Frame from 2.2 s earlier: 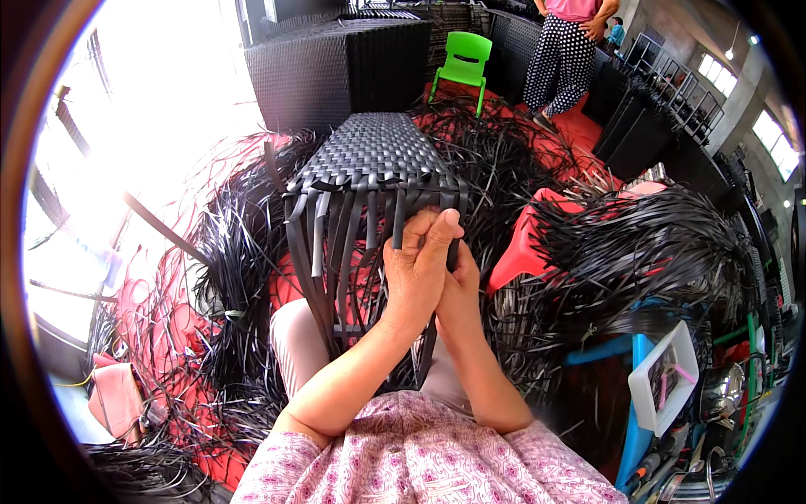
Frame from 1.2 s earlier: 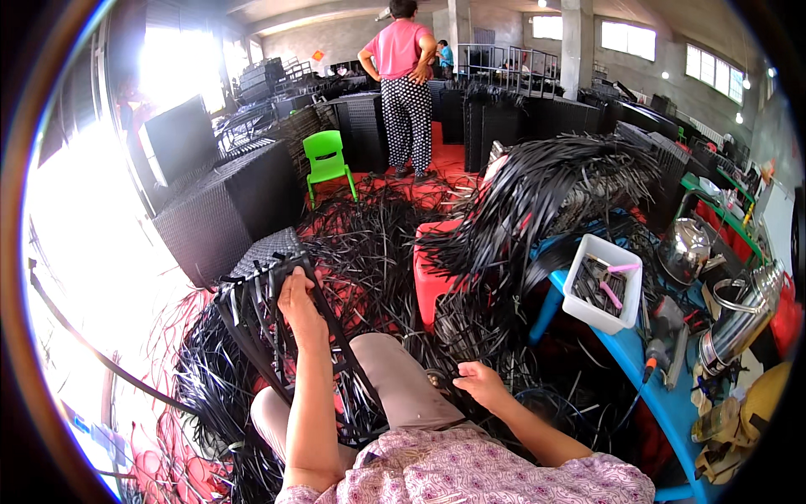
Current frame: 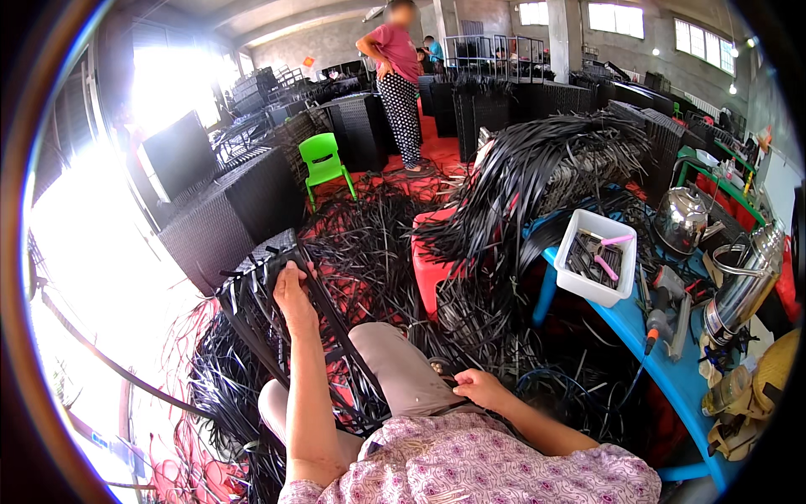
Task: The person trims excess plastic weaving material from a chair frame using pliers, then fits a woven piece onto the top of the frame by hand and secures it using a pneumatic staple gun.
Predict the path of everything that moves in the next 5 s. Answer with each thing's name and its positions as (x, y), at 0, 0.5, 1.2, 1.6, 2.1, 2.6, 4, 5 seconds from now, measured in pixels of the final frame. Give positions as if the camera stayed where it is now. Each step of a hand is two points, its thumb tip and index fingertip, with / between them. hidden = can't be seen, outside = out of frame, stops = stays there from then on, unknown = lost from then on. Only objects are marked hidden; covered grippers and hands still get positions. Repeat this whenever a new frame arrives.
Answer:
black woven wicker chair frame: (277, 300) (276, 295) (270, 297) (285, 306) (293, 294) (274, 298) stops
gray pneumatic staple gun: (667, 300) (667, 300) (667, 300) (667, 300) (667, 300) (667, 287) (338, 269) (338, 273)
left hand: (289, 263)/(301, 277) (291, 264)/(302, 278) (291, 266)/(304, 280) (283, 266)/(293, 276) (283, 264)/(293, 276) (288, 264)/(300, 273) (301, 261)/(315, 274) (311, 266)/(319, 267)
right hand: (453, 391)/(456, 378) (448, 386)/(451, 375) (437, 380)/(441, 367) (450, 370)/(455, 360) (629, 284)/(640, 270) (654, 303)/(665, 301) (350, 308)/(353, 304) (345, 313)/(349, 301)

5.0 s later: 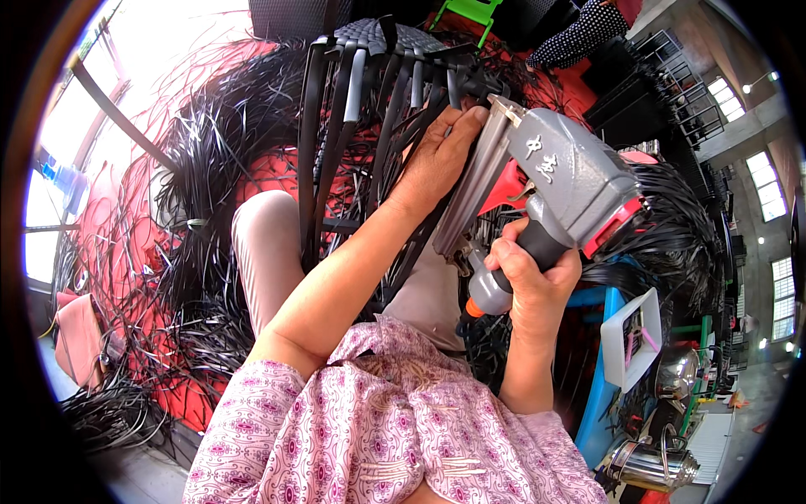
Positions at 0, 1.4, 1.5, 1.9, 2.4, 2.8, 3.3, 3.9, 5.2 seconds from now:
black woven wicker chair frame: (378, 113) (403, 143) (417, 147) (406, 149) (374, 115) (375, 121) (394, 122) (433, 166) (382, 84)
gray pneumatic staple gun: (548, 192) (585, 277) (589, 276) (588, 275) (576, 270) (581, 273) (572, 267) (575, 269) (530, 176)
left hand: (475, 115)/(476, 122) (445, 120)/(455, 102) (434, 99)/(437, 87) (448, 99)/(427, 79) (425, 109)/(425, 94) (450, 108)/(461, 110) (486, 150)/(462, 161) (511, 72)/(523, 30) (444, 109)/(451, 100)
right hand: (502, 241)/(514, 226) (540, 294)/(542, 293) (541, 296)/(544, 295) (543, 295)/(544, 292) (544, 289)/(544, 278) (544, 287)/(549, 274) (527, 293)/(536, 278) (528, 290)/(533, 289) (470, 230)/(484, 220)

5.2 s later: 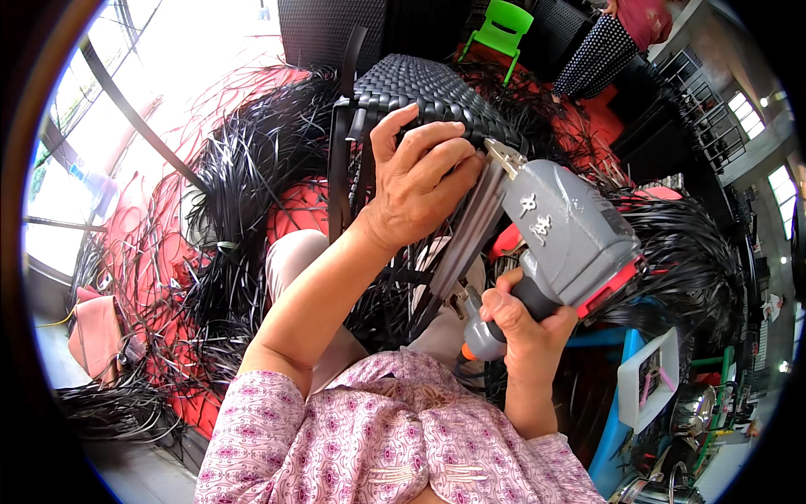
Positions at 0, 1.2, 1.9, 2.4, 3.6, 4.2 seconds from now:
gray pneumatic staple gun: (548, 246) (536, 257) (538, 253) (538, 256) (537, 249) (527, 245)
left hand: (470, 171)/(476, 162) (460, 174)/(461, 145) (438, 168)/(470, 141) (448, 193)/(468, 151) (455, 183)/(465, 173) (450, 184)/(463, 170)
right hand: (489, 294)/(503, 282) (478, 299)/(492, 297) (481, 291)/(494, 289) (480, 296)/(493, 293) (478, 289)/(491, 286) (468, 274)/(479, 280)

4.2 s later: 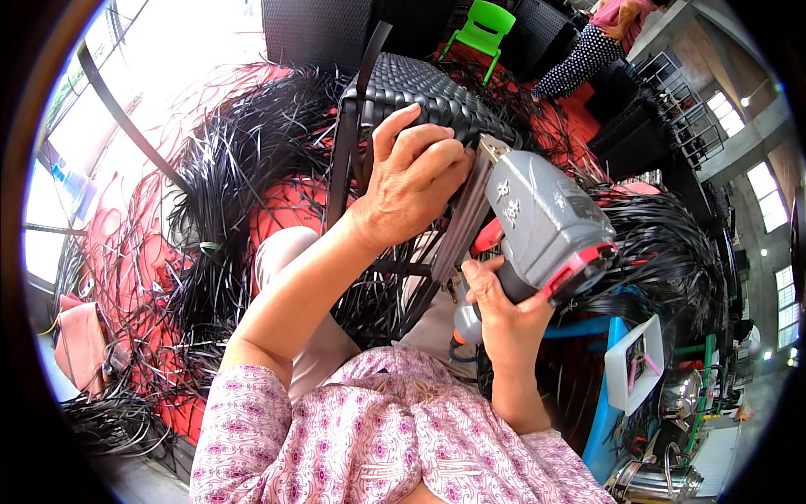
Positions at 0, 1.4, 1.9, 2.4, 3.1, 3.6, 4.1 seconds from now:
black woven wicker chair frame: (413, 139) (419, 159) (419, 161) (421, 158) (420, 143) (423, 133) (418, 134)
gray pneumatic staple gun: (526, 233) (544, 259) (541, 258) (544, 261) (547, 249) (549, 242) (536, 238)
left hand: (452, 176)/(466, 163) (436, 145)/(461, 110) (448, 144)/(467, 106) (447, 151)/(470, 133) (456, 162)/(468, 153) (454, 182)/(469, 165) (451, 179)/(459, 167)
right hand: (472, 262)/(482, 267) (494, 301)/(506, 297) (484, 301)/(507, 292) (492, 302)/(507, 296) (490, 294)/(508, 285) (493, 289)/(513, 262) (488, 280)/(505, 274)

